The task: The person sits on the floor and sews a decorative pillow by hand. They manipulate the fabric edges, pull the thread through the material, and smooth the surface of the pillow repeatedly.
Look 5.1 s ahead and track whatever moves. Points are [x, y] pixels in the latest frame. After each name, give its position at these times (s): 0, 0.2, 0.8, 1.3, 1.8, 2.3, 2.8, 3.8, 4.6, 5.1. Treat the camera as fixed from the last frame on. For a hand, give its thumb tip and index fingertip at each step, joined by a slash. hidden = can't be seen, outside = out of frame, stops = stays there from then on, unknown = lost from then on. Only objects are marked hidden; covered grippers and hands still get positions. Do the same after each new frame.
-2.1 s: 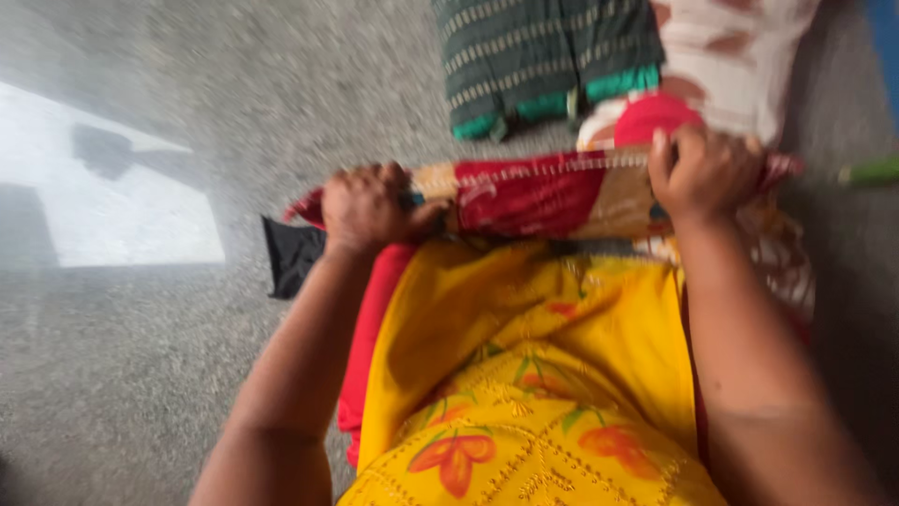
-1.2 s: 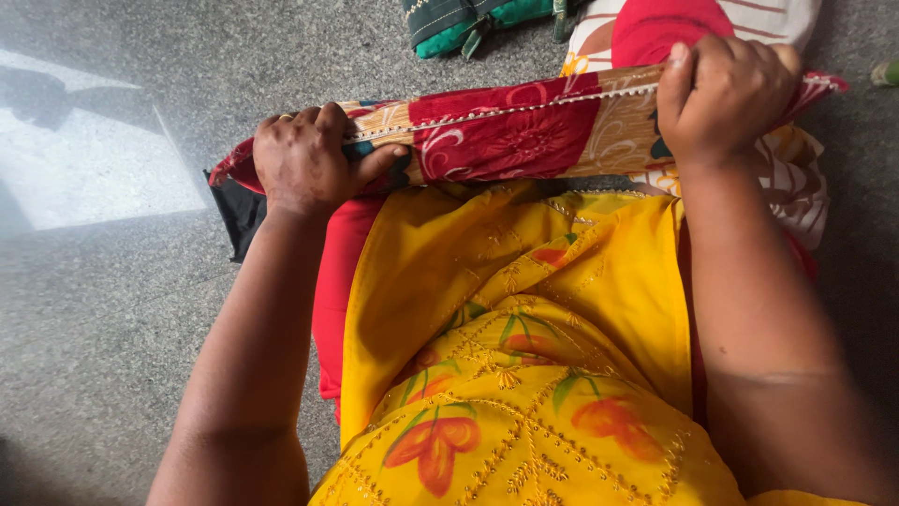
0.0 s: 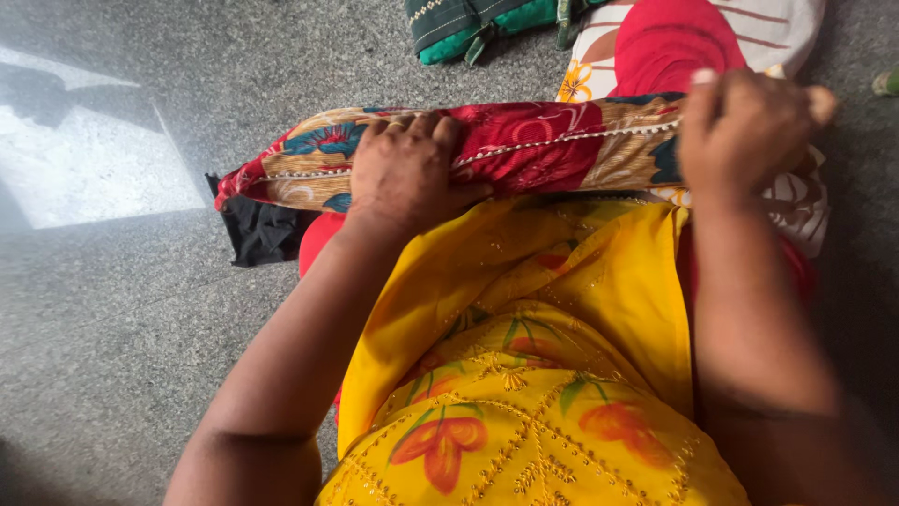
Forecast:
red and tan floral pillow: [520, 152] [522, 157] [509, 163] [510, 156] [515, 153] [514, 153] [514, 154] [516, 156] [514, 155] [537, 184]
left hand: [492, 194]/[452, 125] [509, 201]/[471, 139] [494, 185]/[474, 149] [462, 195]/[416, 127] [426, 188]/[364, 154] [423, 176]/[365, 143] [376, 178]/[315, 155] [345, 178]/[304, 153] [354, 187]/[307, 159] [154, 125]/[179, 132]
right hand: [716, 83]/[707, 109] [557, 116]/[572, 127] [526, 117]/[555, 143] [590, 114]/[617, 128] [676, 99]/[695, 122] [675, 102]/[691, 126] [750, 119]/[748, 132] [755, 108]/[738, 109] [665, 171]/[702, 127] [798, 77]/[798, 68]

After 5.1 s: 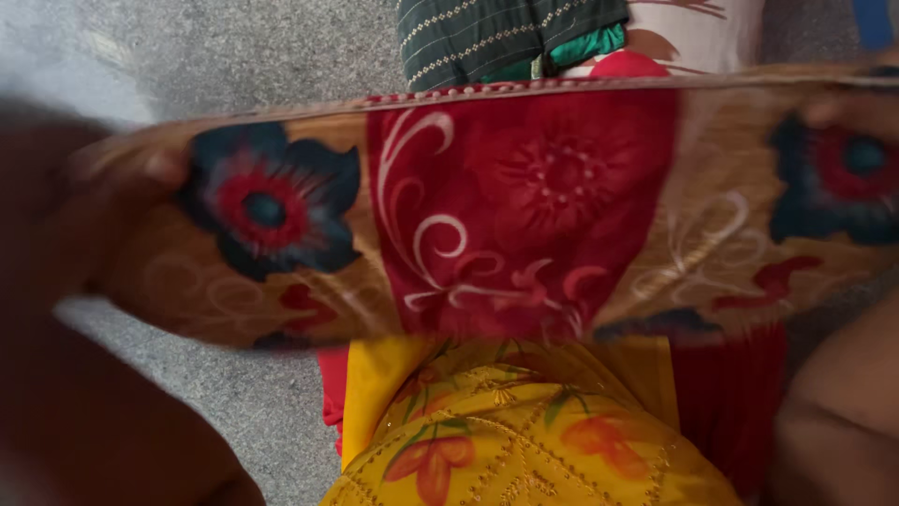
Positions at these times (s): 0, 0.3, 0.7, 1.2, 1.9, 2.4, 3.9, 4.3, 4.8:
red and tan floral pillow: [517, 211] [486, 243] [472, 239] [469, 233] [501, 209] [495, 202] [483, 194] stops
left hand: [182, 161]/[199, 167] [349, 177]/[320, 153] [452, 248]/[428, 196] [479, 276]/[467, 236] [474, 207]/[474, 170] [489, 200]/[491, 164] [394, 205]/[336, 182] [375, 214]/[322, 180] [360, 207]/[300, 189]
right hand: [739, 119]/[740, 111] [606, 149]/[607, 146] [528, 212]/[527, 188] [532, 229]/[525, 203] [541, 221]/[536, 161] [522, 205]/[524, 176] [581, 200]/[639, 173] [603, 185]/[652, 165] [674, 152]/[685, 165]

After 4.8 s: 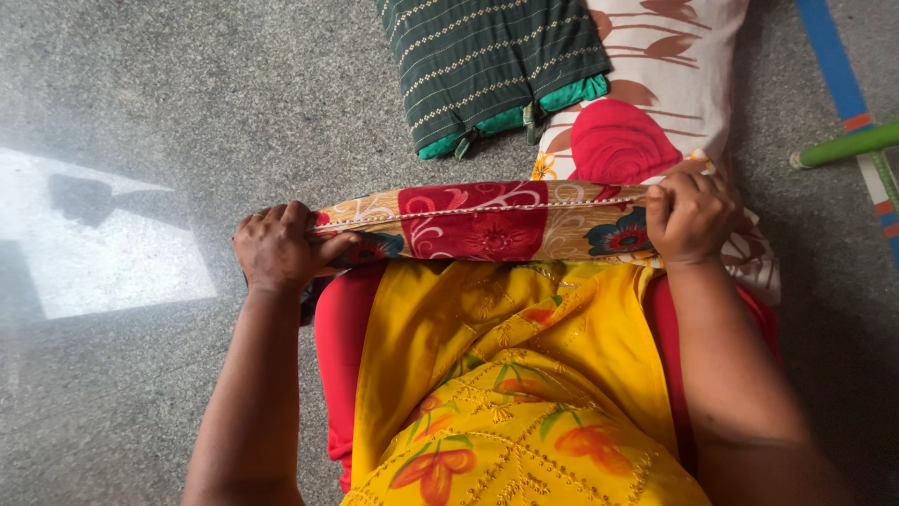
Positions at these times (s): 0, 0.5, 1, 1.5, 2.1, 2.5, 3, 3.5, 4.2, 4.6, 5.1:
left hand: [360, 239]/[304, 224] [359, 239]/[303, 229] [357, 237]/[303, 226] [358, 237]/[303, 226] [357, 237]/[302, 226] [358, 237]/[303, 227] [358, 240]/[303, 228] [357, 239]/[302, 228] [360, 241]/[306, 229] [359, 217]/[335, 201] [534, 221]/[524, 207]
right hand: [651, 181]/[664, 192] [656, 177]/[662, 188] [672, 174]/[640, 171] [682, 179]/[591, 179] [623, 190]/[610, 219] [641, 199]/[626, 236] [651, 217]/[626, 250] [640, 228]/[614, 244] [607, 204]/[577, 234] [585, 171]/[548, 177] [574, 174]/[537, 177]

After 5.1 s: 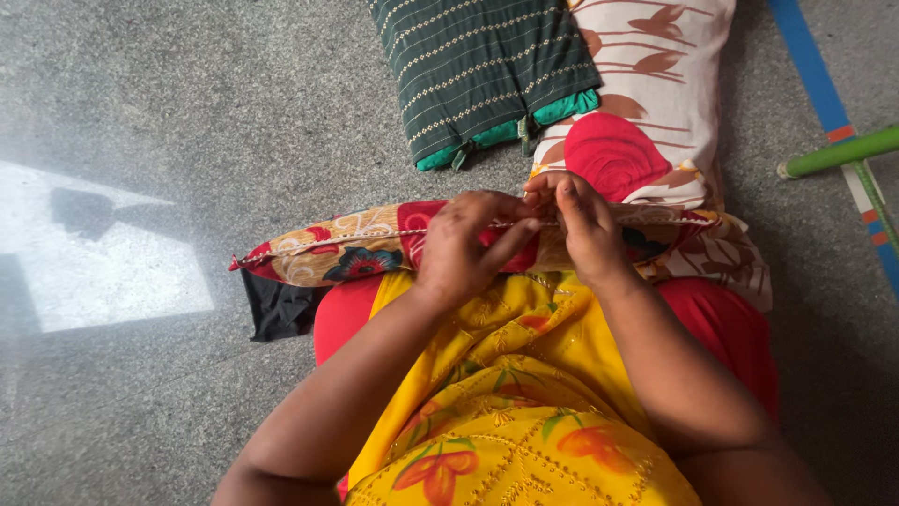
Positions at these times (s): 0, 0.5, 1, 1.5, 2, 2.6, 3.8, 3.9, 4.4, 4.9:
left hand: [532, 227]/[522, 214] [544, 219]/[536, 208] [536, 221]/[531, 215] [526, 223]/[523, 219] [519, 214]/[520, 218] [506, 212]/[505, 215] [525, 224]/[518, 213] [514, 219]/[507, 211] [473, 253]/[466, 174] [459, 229]/[462, 204]
right hand: [569, 183]/[534, 186] [554, 191]/[533, 184] [545, 198]/[531, 187] [530, 207]/[529, 183] [523, 204]/[527, 182] [533, 194]/[531, 173] [534, 192]/[531, 174] [536, 191]/[529, 175] [499, 244]/[498, 185] [505, 228]/[498, 203]

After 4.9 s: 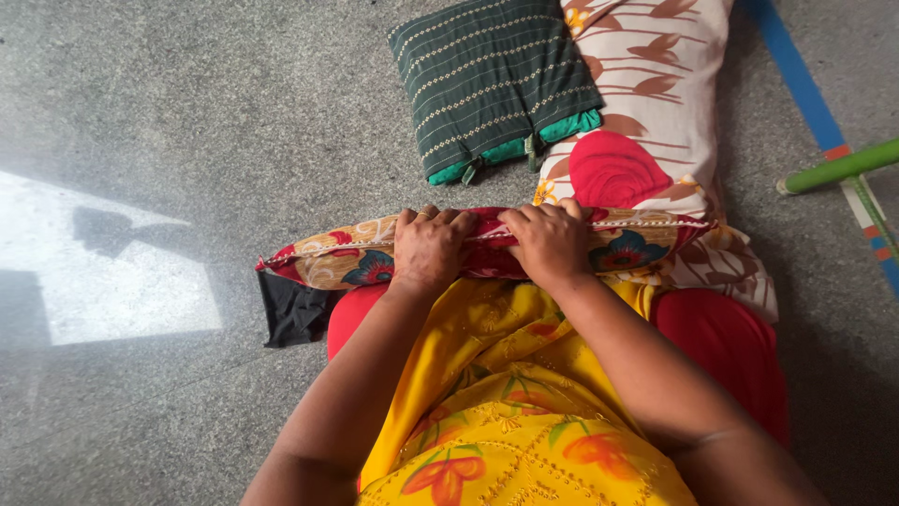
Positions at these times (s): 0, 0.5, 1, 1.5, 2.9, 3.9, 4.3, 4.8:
left hand: [466, 243]/[469, 219] [412, 261]/[384, 218] [376, 276]/[355, 231] [376, 273]/[356, 230] [471, 280]/[459, 208] [441, 271]/[421, 221] [391, 278]/[361, 232] [396, 269]/[364, 243]
right hand: [511, 242]/[505, 218] [562, 255]/[590, 200] [595, 255]/[615, 208] [594, 253]/[613, 204] [515, 268]/[521, 209] [526, 260]/[536, 203] [595, 255]/[604, 204] [593, 241]/[604, 203]

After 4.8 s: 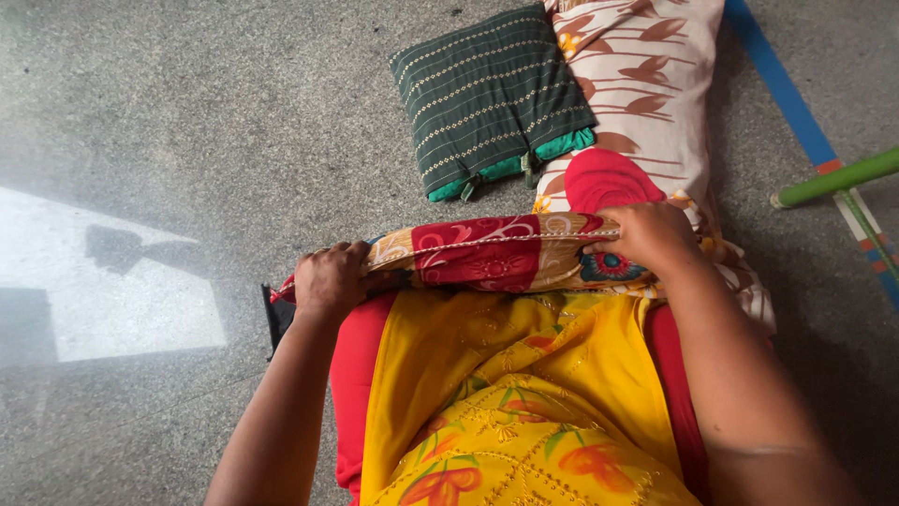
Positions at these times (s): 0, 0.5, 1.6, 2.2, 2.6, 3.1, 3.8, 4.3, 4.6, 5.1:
red and tan floral pillow: [478, 256] [475, 256] [475, 252] [479, 262] [477, 260] [479, 250] [478, 248] [476, 229] [495, 236] [463, 214]
left hand: [395, 281]/[364, 255] [361, 302]/[332, 243] [360, 300]/[333, 250] [441, 273]/[430, 239] [441, 276]/[426, 238] [362, 297]/[334, 241] [365, 277]/[336, 251] [316, 248]/[295, 208] [240, 286]/[225, 228] [244, 297]/[239, 256]
right hand: [587, 252]/[597, 216] [620, 267]/[630, 216] [615, 254]/[636, 213] [538, 269]/[546, 220] [537, 267]/[549, 215] [614, 251]/[639, 202] [609, 239]/[646, 208] [656, 228]/[690, 197] [772, 234]/[782, 192] [614, 189]/[612, 138]

